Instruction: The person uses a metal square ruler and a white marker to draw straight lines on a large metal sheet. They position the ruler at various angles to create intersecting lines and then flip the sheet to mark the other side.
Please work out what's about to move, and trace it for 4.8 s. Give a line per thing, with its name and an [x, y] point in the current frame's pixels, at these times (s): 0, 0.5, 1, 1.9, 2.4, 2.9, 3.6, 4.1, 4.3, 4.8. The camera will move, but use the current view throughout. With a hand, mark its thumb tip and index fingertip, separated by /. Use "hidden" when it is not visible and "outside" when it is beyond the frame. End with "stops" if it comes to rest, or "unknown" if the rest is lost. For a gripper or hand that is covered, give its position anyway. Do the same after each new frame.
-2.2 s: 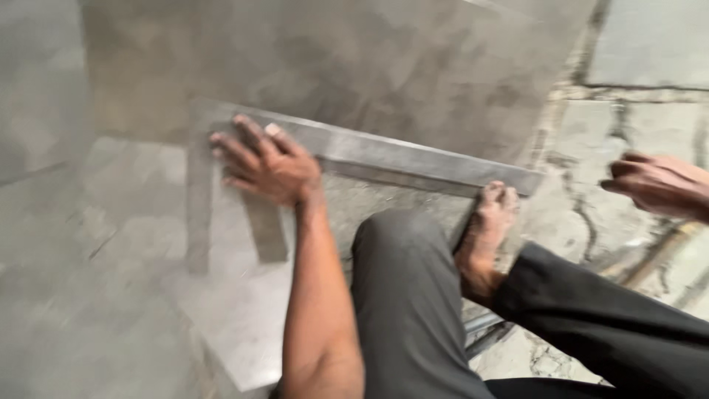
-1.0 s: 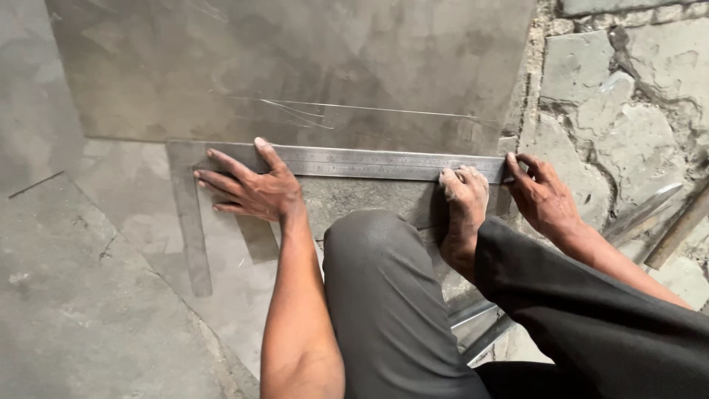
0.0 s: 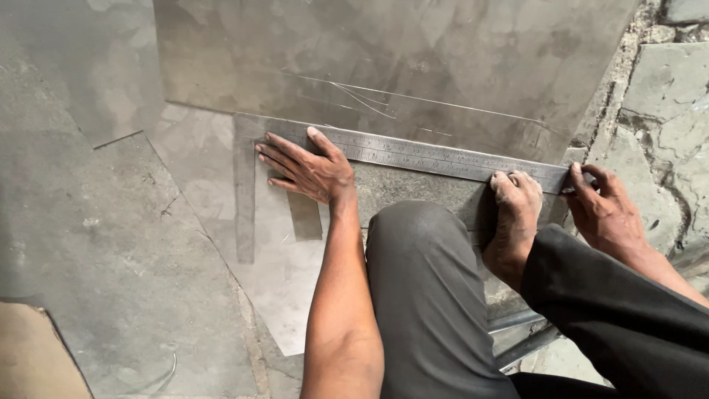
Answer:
L-shaped steel square ruler: [382, 151] [380, 149] [375, 150] [374, 152] [373, 151] [354, 154] [351, 154] [352, 148] [354, 148] [375, 137]
small white-tipped marker: hidden hidden hidden hidden [634, 149] [623, 152] [606, 157] [252, 116] [365, 140] [701, 212]
left hand: [312, 129]/[264, 134] [309, 129]/[264, 132] [310, 131]/[266, 134] [313, 133]/[270, 137] [306, 134]/[272, 129] [306, 139]/[275, 133] [303, 142]/[274, 133] [309, 136]/[278, 127] [306, 133]/[273, 125] [312, 122]/[279, 113]
right hand: [566, 202]/[571, 168] [564, 201]/[569, 167] [568, 203]/[573, 170] [570, 202]/[574, 169] [626, 163]/[622, 147] [315, 108]/[313, 106] [583, 137]/[575, 134] [281, 112]/[264, 114] [367, 125]/[369, 122] outside/[695, 211]

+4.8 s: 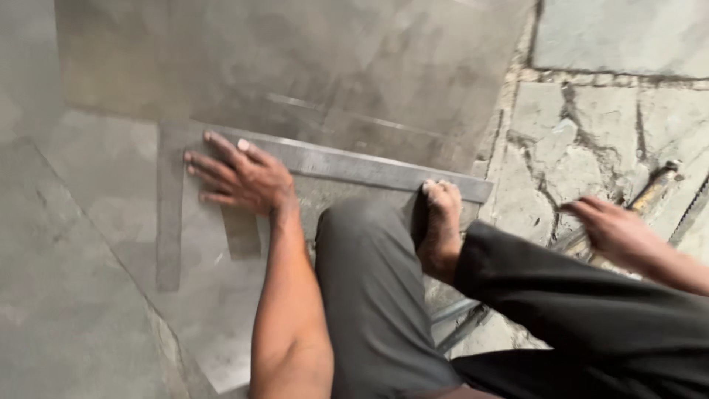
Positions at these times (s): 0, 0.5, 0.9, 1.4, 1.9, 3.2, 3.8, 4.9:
L-shaped steel square ruler: [308, 160] [321, 161] [359, 135] [175, 116] outside [387, 38] [391, 14] outside
small white-tipped marker: [562, 208] [491, 195] [583, 147] [490, 179] [496, 163] hidden [514, 127] [489, 122]
large rectangular metal sheet with scribed lines: [288, 50] [288, 50] [288, 50] [288, 50] [354, 41] [490, 101] stops
left hand: [242, 146]/[204, 137] [246, 137]/[197, 130] [244, 149]/[246, 158] outside outside [434, 63]/[423, 5] [426, 42]/outside [430, 20]/outside
right hand: [581, 226]/[559, 208] [489, 211]/[495, 182] [557, 160]/[560, 124] [482, 183]/[488, 164] [472, 178]/[488, 158] [503, 163]/[501, 130] [507, 129]/[504, 106] [485, 127]/[496, 91]

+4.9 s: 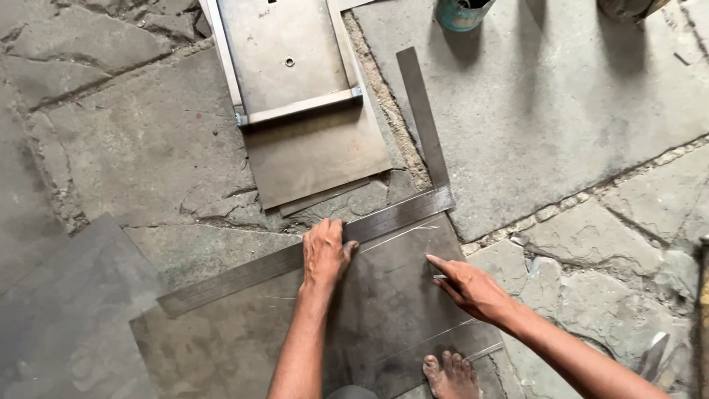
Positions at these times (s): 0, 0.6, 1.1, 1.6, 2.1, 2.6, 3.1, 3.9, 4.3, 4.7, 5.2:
L-shaped steel square ruler: [319, 248] [322, 253] [367, 235] [344, 240] [342, 243] [337, 244] [339, 241] [339, 244] [336, 244] [338, 244] [341, 248]
small white-tipped marker: [440, 277] [441, 291] [460, 280] [458, 263] [456, 245] [456, 226] [445, 216] [441, 216] [444, 256] [442, 215] [444, 233]
left hand: [355, 243]/[342, 224] [357, 250]/[343, 232] [376, 242]/[363, 226] [372, 241]/[358, 223] [370, 242]/[357, 222] [367, 246]/[351, 230] [368, 244]/[351, 230] [368, 246]/[351, 232] stops
right hand: [438, 283]/[431, 254] [441, 298]/[430, 266] [458, 291]/[445, 258] [457, 278]/[439, 265] [457, 252]/[448, 241] [454, 229]/[459, 224] [445, 218]/[448, 215] [440, 217]/[445, 216] [452, 249]/[448, 246] [443, 217]/[445, 213] [453, 242]/[452, 238]

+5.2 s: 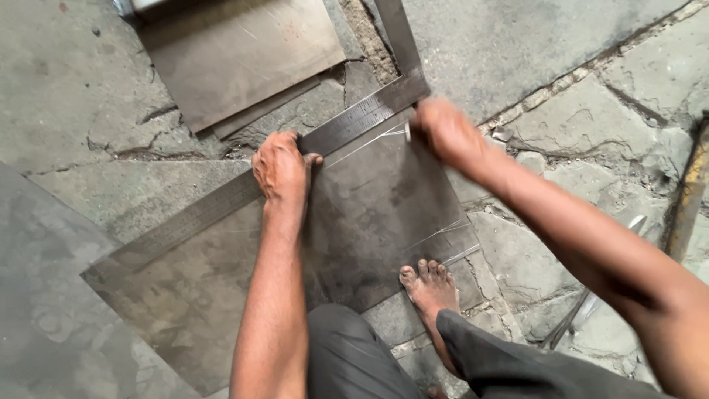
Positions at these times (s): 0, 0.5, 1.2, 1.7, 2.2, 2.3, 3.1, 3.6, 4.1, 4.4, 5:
L-shaped steel square ruler: [282, 162] [280, 163] [283, 173] [279, 172] [285, 167] [284, 167] [285, 164] [282, 166] [194, 243] [168, 272] [151, 244]
small white-tipped marker: [408, 132] [419, 170] [397, 140] [384, 130] [392, 177] [395, 187] [386, 125] [403, 184] hidden hidden hidden
welded metal box frame with holes: [144, 4] [144, 4] [144, 4] [144, 4] [144, 4] [144, 4] [144, 4] [144, 4] [144, 4] outside [88, 88]
left hand: [318, 158]/[297, 144] [313, 164]/[290, 138] [317, 168]/[296, 146] [314, 165]/[294, 146] [311, 153]/[298, 148] [310, 152]/[298, 147] [307, 148]/[297, 140] [319, 152]/[299, 141] [217, 244]/[182, 230] [177, 289]/[147, 280] [174, 242]/[140, 227]
right hand: [419, 142]/[417, 138] [427, 171]/[426, 172] [397, 144]/[404, 142] [387, 134]/[389, 127] [402, 171]/[401, 169] [403, 179]/[402, 179] [388, 127]/[393, 123] [411, 181]/[410, 179] [338, 42]/[334, 13] outside [228, 157]/[164, 123]

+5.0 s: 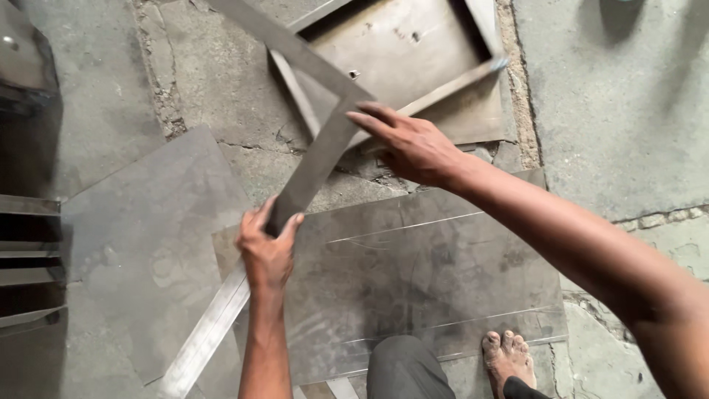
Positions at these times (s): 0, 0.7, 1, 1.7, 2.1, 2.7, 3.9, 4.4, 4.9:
L-shaped steel square ruler: [288, 211] [342, 97] [335, 94] [334, 98] [334, 97] [291, 70] [312, 65] [283, 119] [367, 240]
welded metal box frame with holes: [388, 53] [377, 56] [377, 56] [377, 56] [377, 56] [382, 78] [388, 102] [405, 91] [377, 98]
left hand: [301, 218]/[279, 197] [273, 147]/[253, 124] [278, 133]/[255, 118] [299, 129]/[258, 111] [298, 129]/[259, 115] [271, 118]/[230, 111] [281, 100]/[237, 78] [267, 152]/[224, 144] [335, 268]/[301, 254]
right hand: [381, 161]/[354, 117] [416, 81]/[420, 48] [420, 81]/[422, 38] [416, 79]/[421, 47] [418, 79]/[418, 39] [402, 148]/[406, 137] [414, 180]/[409, 163] [430, 123]/[424, 109] [434, 232]/[430, 193]

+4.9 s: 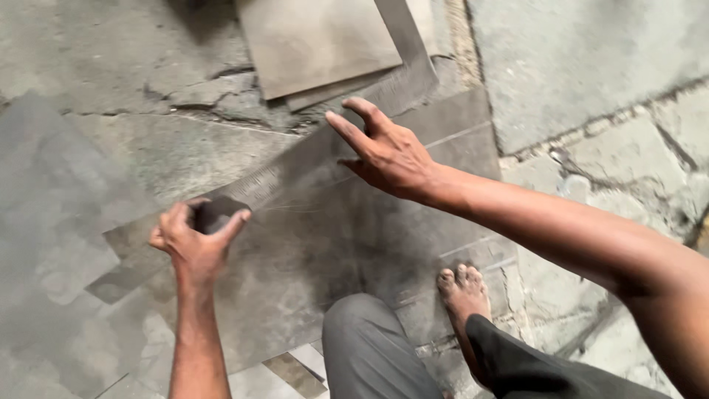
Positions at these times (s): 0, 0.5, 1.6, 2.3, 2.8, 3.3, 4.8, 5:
L-shaped steel square ruler: [282, 180] [308, 182] [302, 186] [323, 169] [310, 171] stops
small white-tipped marker: hidden hidden hidden hidden [283, 207] [286, 206] hidden [347, 139]
welded metal box frame with holes: outside [201, 6] [201, 6] hidden hidden hidden hidden hidden
left hand: [247, 215]/[205, 204] [273, 217]/[237, 201] [272, 217]/[231, 201] [292, 195]/[257, 181] [286, 194]/[252, 180] [289, 195]/[256, 183] [293, 189]/[260, 173] [295, 188]/[264, 174]
right hand: [349, 164]/[336, 120] [376, 167]/[366, 135] [370, 174]/[362, 145] [370, 148]/[359, 141] [294, 210]/[289, 205] [293, 210]/[289, 205] [334, 218]/[330, 218] [347, 164]/[341, 137]

